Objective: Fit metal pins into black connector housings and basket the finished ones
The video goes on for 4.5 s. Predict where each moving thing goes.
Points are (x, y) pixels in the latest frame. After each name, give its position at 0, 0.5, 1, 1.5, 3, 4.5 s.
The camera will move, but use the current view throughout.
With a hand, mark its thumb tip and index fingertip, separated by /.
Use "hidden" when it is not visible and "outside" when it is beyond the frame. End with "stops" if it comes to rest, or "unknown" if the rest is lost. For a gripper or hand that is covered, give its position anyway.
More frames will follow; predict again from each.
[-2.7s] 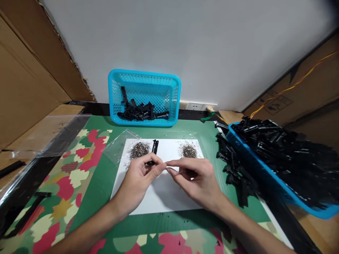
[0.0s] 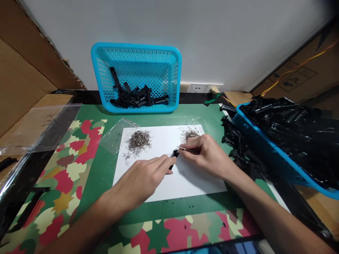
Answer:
black connector housing: (174, 157) (174, 157) (173, 160) (172, 159) (171, 153) (168, 144)
thin metal rod tool: (185, 149) (183, 150) (179, 152) hidden (206, 125) hidden
left hand: (166, 167)/(176, 164) (167, 167)/(177, 164) (167, 169)/(176, 164) (165, 166)/(177, 162) (167, 165)/(177, 154) (172, 159)/(177, 160)
right hand: (182, 150)/(184, 161) (181, 151)/(185, 163) (180, 152)/(181, 163) (186, 143)/(178, 144) (196, 131)/(194, 137) (180, 147)/(181, 152)

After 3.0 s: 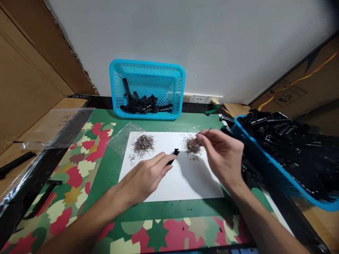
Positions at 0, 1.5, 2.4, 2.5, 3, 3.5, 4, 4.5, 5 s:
black connector housing: (173, 157) (171, 148) (170, 150) (169, 150) (167, 149) (172, 151) (168, 147) stops
thin metal rod tool: (204, 133) hidden hidden hidden (187, 170) (196, 149) (189, 152) (189, 155) (193, 160)
left hand: (169, 168)/(178, 158) (174, 162)/(178, 163) (172, 160)/(173, 168) (171, 160)/(172, 167) (169, 158)/(170, 166) (176, 164)/(178, 166) (172, 158)/(173, 164) (170, 156)/(171, 162) (170, 156)/(171, 162)
right hand: (196, 138)/(194, 144) (181, 152)/(182, 156) (178, 160)/(176, 163) (180, 161)/(179, 165) (183, 174)/(182, 180) (179, 156)/(179, 160) (173, 157)/(174, 160) (173, 160)/(173, 158) (177, 160)/(175, 160)

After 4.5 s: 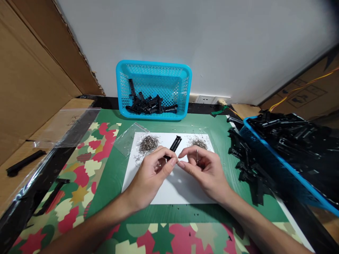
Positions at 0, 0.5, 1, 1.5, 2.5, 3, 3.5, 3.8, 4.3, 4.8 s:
black connector housing: (174, 147) (174, 147) (169, 143) (132, 121) (129, 120) (143, 127) (141, 126) (141, 127) (143, 126) (159, 137)
thin metal rod tool: (197, 157) (201, 162) hidden hidden hidden hidden hidden hidden hidden hidden
left hand: (177, 157)/(177, 164) (177, 157)/(178, 164) (171, 154)/(173, 160) (134, 128)/(139, 133) (133, 127)/(140, 132) (152, 145)/(150, 139) (149, 139)/(148, 138) (148, 139)/(147, 139) (152, 144)/(146, 140) (160, 164)/(159, 151)
right hand: (179, 161)/(180, 160) (184, 162)/(182, 161) (193, 158)/(192, 164) (185, 155)/(182, 159) (170, 156)/(159, 150) (172, 162)/(162, 160) (165, 165)/(155, 157) (164, 165)/(156, 157) (171, 165)/(159, 157) (178, 166)/(165, 161)

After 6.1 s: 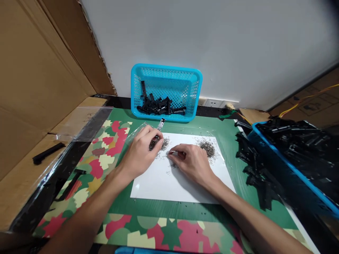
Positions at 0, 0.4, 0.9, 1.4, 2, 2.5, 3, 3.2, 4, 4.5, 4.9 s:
black connector housing: (160, 126) (166, 133) (173, 138) (176, 137) (182, 143) (185, 147) (185, 148) (185, 148) (188, 153) (183, 156) (183, 162)
thin metal rod tool: hidden hidden hidden hidden (197, 177) (200, 180) (204, 177) (204, 176) (198, 166) (195, 159) (192, 155)
left hand: (161, 139)/(163, 141) (168, 146)/(171, 147) (176, 148)/(177, 152) (172, 143)/(179, 149) (173, 156)/(180, 153) (170, 156)/(181, 157) (171, 157)/(181, 158) (172, 158)/(179, 158) (181, 160)/(183, 155) (179, 162)/(178, 166) (180, 164)/(177, 170)
right hand: (172, 155)/(170, 154) (175, 152)/(173, 151) (181, 148)/(180, 151) (187, 147)/(186, 151) (193, 156)/(188, 158) (192, 159)/(187, 161) (189, 161)/(186, 162) (189, 161)/(187, 161) (196, 157)/(190, 157) (194, 150)/(188, 151) (185, 152)/(186, 156)

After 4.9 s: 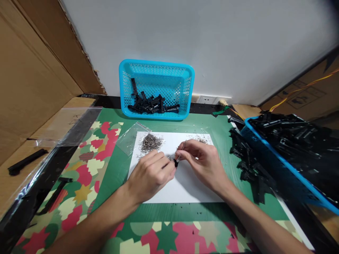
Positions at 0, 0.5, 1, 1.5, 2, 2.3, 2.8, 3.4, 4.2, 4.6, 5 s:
black connector housing: (176, 162) (176, 163) (176, 161) (177, 155) (176, 150) (178, 149) (181, 153) (182, 151) (186, 154) (182, 157) (178, 159)
thin metal rod tool: (186, 154) (183, 148) (185, 150) (187, 146) (184, 158) (185, 163) (202, 178) (197, 178) (195, 169) (194, 175) (195, 178)
left hand: (174, 164)/(171, 170) (173, 165)/(171, 171) (173, 166)/(171, 171) (172, 163)/(173, 166) (172, 164)/(176, 163) (173, 165)/(177, 165) (166, 172)/(179, 167) (168, 162)/(179, 166) (178, 163)/(185, 154) (176, 163)/(184, 152) (175, 163)/(184, 153)
right hand: (178, 151)/(180, 156) (179, 153)/(179, 160) (179, 153)/(180, 160) (182, 149)/(182, 155) (184, 158)/(179, 159) (187, 162)/(179, 163) (190, 171)/(184, 169) (190, 169)/(182, 167) (194, 158)/(185, 159) (194, 159)/(186, 161) (194, 162)/(185, 163)

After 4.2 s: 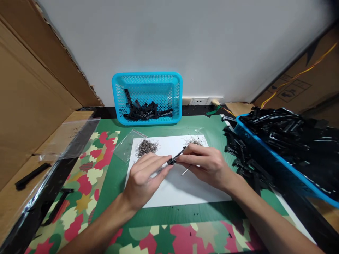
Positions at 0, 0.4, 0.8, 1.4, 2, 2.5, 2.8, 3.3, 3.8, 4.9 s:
black connector housing: (177, 157) (172, 160) (169, 162) (174, 157) (175, 161) (175, 163) (174, 162) (177, 157) (176, 156) (182, 167)
thin metal rod tool: (186, 171) (184, 177) (185, 179) (182, 159) (180, 144) (177, 146) (176, 148) (205, 134) (211, 144) (201, 156)
left hand: (170, 167)/(175, 157) (168, 166)/(173, 155) (167, 166)/(173, 157) (169, 163)/(173, 156) (171, 164)/(173, 166) (171, 165)/(172, 169) (172, 166)/(172, 170) (170, 164)/(174, 159) (168, 164)/(170, 158) (180, 180)/(185, 175)
right hand: (184, 160)/(176, 162) (184, 161)/(176, 164) (184, 164)/(175, 165) (185, 154)/(175, 151) (175, 151)/(177, 155) (175, 152)/(176, 158) (174, 152)/(176, 161) (199, 136)/(196, 137) (199, 143)/(196, 147) (190, 156)/(189, 160)

